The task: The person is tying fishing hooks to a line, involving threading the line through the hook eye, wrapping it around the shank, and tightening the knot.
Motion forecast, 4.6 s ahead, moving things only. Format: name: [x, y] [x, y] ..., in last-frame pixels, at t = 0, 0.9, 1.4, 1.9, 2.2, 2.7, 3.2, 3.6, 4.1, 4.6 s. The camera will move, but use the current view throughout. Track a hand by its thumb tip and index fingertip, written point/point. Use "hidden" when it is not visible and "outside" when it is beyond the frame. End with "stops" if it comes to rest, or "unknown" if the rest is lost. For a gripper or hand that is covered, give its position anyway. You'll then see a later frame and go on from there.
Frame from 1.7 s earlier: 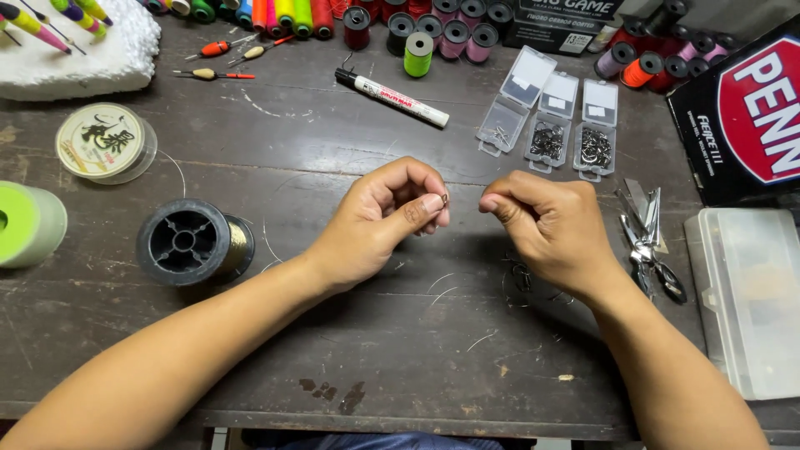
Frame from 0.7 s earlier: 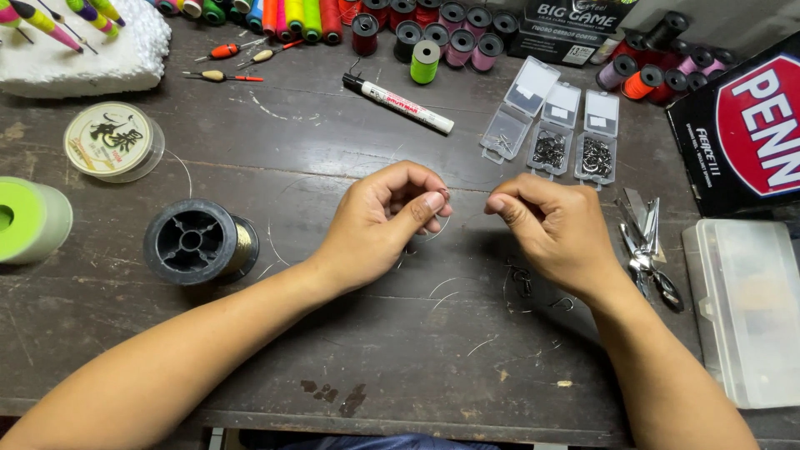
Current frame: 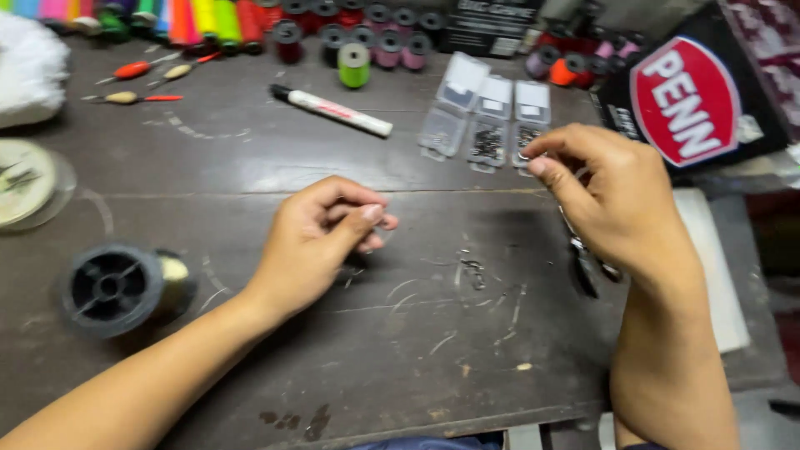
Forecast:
black-handled pliers: [585, 259] [588, 252] [647, 261] [480, 255] [449, 256] [434, 260] [422, 250] [417, 250] [408, 255] [503, 237]
small dark fishing hook: [380, 216] [387, 219] [394, 224] [396, 230] [398, 234] [406, 239] [406, 240] [411, 246] [417, 250] [406, 236]
left hand: [375, 209]/[380, 207] [384, 213]/[392, 210] [387, 214]/[396, 214] [389, 221]/[400, 223] [392, 225]/[403, 225] [398, 231]/[410, 234] [399, 233]/[409, 235] [407, 242]/[413, 245] [412, 249]/[416, 250] [400, 230]/[404, 233]
right hand: [536, 163]/[530, 156] [580, 271]/[599, 241] [668, 253]/[633, 239] [477, 274]/[492, 257] [467, 263]/[458, 257] [469, 271]/[453, 266] [450, 242]/[456, 259] [460, 237]/[463, 264] [449, 243]/[464, 273] [517, 244]/[521, 243]

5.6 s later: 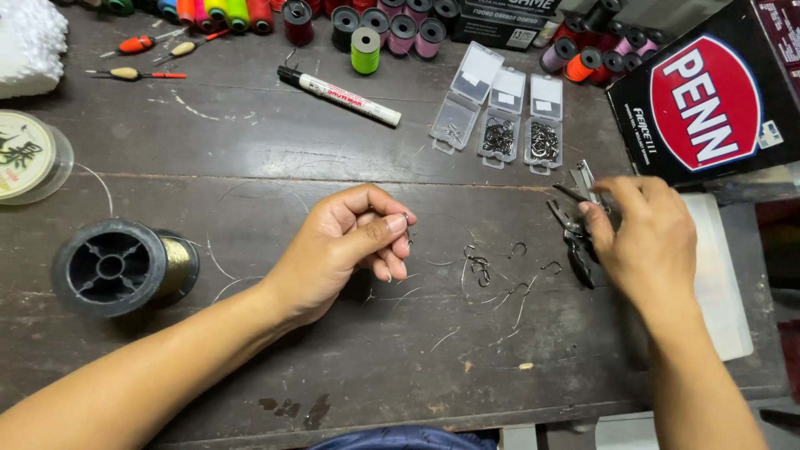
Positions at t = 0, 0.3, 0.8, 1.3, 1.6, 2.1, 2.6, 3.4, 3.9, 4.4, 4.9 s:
silver nail clipper: [584, 188] [575, 179] [483, 227] [447, 228] [449, 229] [454, 230] [456, 231] [461, 232] [463, 232] [650, 153] [591, 185]
small dark fishing hook: [409, 230] [412, 230] [417, 235] [425, 243] [426, 244] [428, 244] [428, 245] [429, 245] [428, 244] [410, 229] [375, 188]
left hand: [402, 220]/[407, 226] [407, 224]/[413, 225] [412, 228]/[417, 230] [419, 238]/[423, 242] [420, 239]/[424, 241] [420, 238]/[424, 240] [421, 239]/[424, 243] [421, 239]/[425, 243] [422, 238]/[426, 242] [404, 223]/[407, 228] [364, 186]/[367, 194]
right hand: [590, 206]/[599, 188] [580, 190]/[584, 185] [522, 244]/[528, 225] [477, 246]/[482, 179] [474, 245]/[484, 182] [473, 245]/[488, 188] [474, 247]/[492, 192] [473, 242]/[495, 195] [473, 238]/[497, 200] [646, 149]/[710, 121] [581, 190]/[598, 156]

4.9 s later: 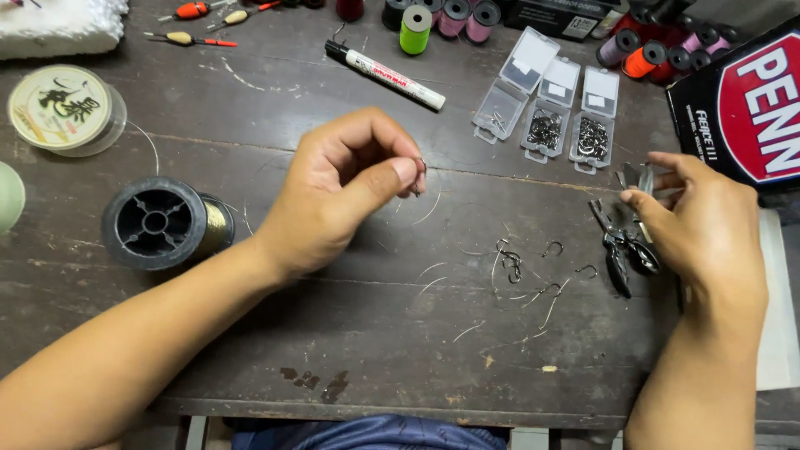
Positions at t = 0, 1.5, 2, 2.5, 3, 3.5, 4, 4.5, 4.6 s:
silver nail clipper: [640, 190] [622, 202] stops
small dark fishing hook: [421, 169] [417, 154] [431, 167] [430, 169] [432, 170] [433, 170] [442, 190] [446, 170] [468, 169]
thin clear fishing line: hidden [436, 216] [431, 218] [430, 222] [432, 221] [433, 219] [425, 229] [424, 215] [420, 214]
left hand: [410, 166]/[412, 175] [402, 144]/[403, 151] [417, 161]/[421, 161] [417, 161]/[419, 163] [420, 163]/[422, 165] [419, 164]/[422, 165] [430, 180]/[439, 178] [431, 162]/[450, 162] [441, 174]/[468, 155]
right hand: [627, 194]/[650, 160] [669, 151]/[674, 150] [653, 152]/[660, 149] [647, 152]/[654, 150] [649, 154]/[657, 150] [649, 154]/[656, 152] [539, 210]/[539, 178] [470, 236]/[462, 245] [495, 213]/[484, 223]

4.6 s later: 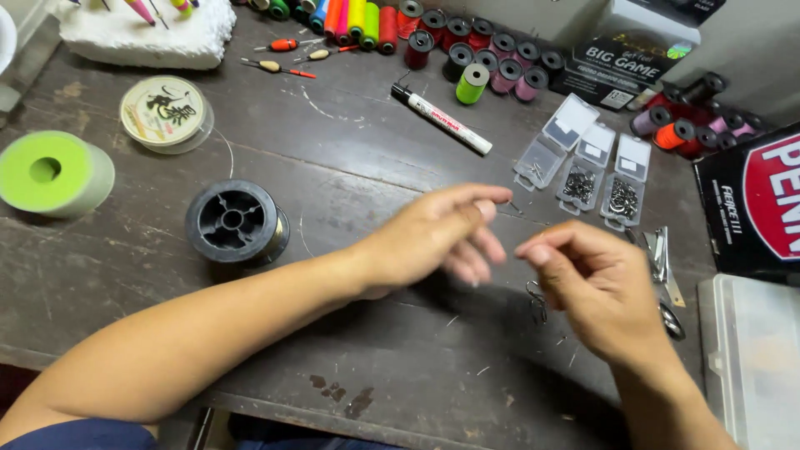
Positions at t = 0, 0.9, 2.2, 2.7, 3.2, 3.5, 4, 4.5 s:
small dark fishing hook: [512, 206] [571, 302] hidden hidden hidden hidden hidden hidden
thin clear fishing line: [467, 241] [434, 236] [461, 241] [443, 239] [429, 235] [436, 239] [543, 275] [529, 216]
left hand: [491, 207]/[511, 195] [306, 106]/[303, 130] [433, 135]/[437, 170] [430, 311]/[412, 315] [365, 182]/[394, 191] [218, 73]/[247, 85] [554, 255]/[559, 178] [530, 263]/[533, 185]
right hand: [535, 249]/[522, 257] [582, 299]/[598, 321] [581, 270]/[572, 253] [494, 358]/[496, 202] [524, 269]/[502, 297] [535, 200]/[518, 227] [513, 184]/[501, 197] [576, 195]/[554, 213]

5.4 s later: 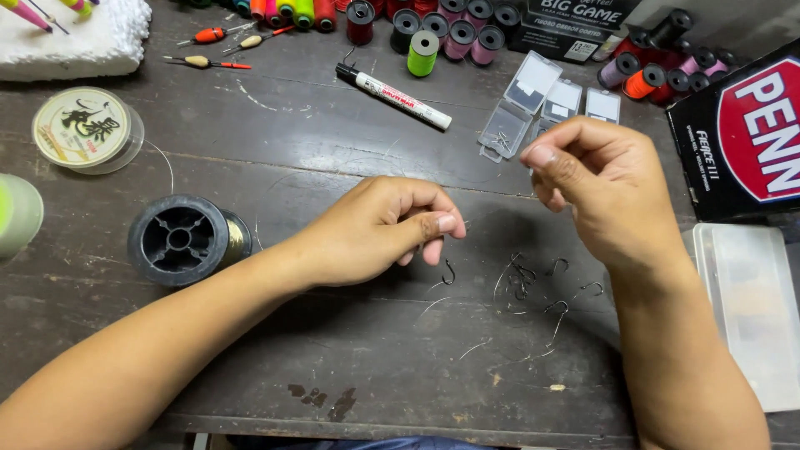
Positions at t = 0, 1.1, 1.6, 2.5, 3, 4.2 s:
small dark fishing hook: [448, 273] [390, 261] [437, 264] [428, 271] stops
thin clear fishing line: [492, 190] [435, 189] [433, 224] [518, 214] [515, 201] [452, 253]
left hand: [450, 218]/[459, 241] [435, 149]/[450, 172] [440, 170]/[453, 191] [464, 225]/[459, 247] [452, 223]/[455, 236] [445, 219]/[440, 236]
right hand: [531, 150]/[531, 161] [426, 282]/[400, 255] [463, 278]/[457, 249] [614, 152]/[592, 180] [603, 135]/[592, 152] [585, 151]/[563, 141]

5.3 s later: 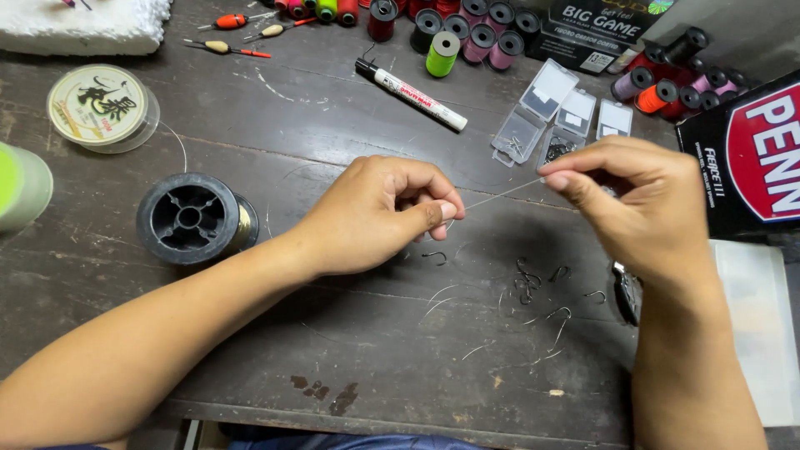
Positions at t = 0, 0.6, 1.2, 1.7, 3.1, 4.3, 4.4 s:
small dark fishing hook: [436, 257] [436, 257] [436, 257] [436, 257] hidden [453, 263] [452, 264]
thin clear fishing line: [502, 194] [506, 196] [508, 185] [539, 200] [447, 199] [473, 211] [477, 208]
left hand: [452, 208]/[460, 221] [451, 212]/[452, 226] [453, 215]/[451, 230] [452, 218]/[450, 234] [443, 188]/[458, 188] [449, 215]/[462, 223] [451, 218]/[463, 223]
right hand: [545, 176]/[547, 173] [569, 171]/[576, 168] [574, 142]/[578, 151] [633, 124]/[619, 136] [433, 238]/[429, 212] [482, 205]/[486, 206] [490, 200]/[493, 203]

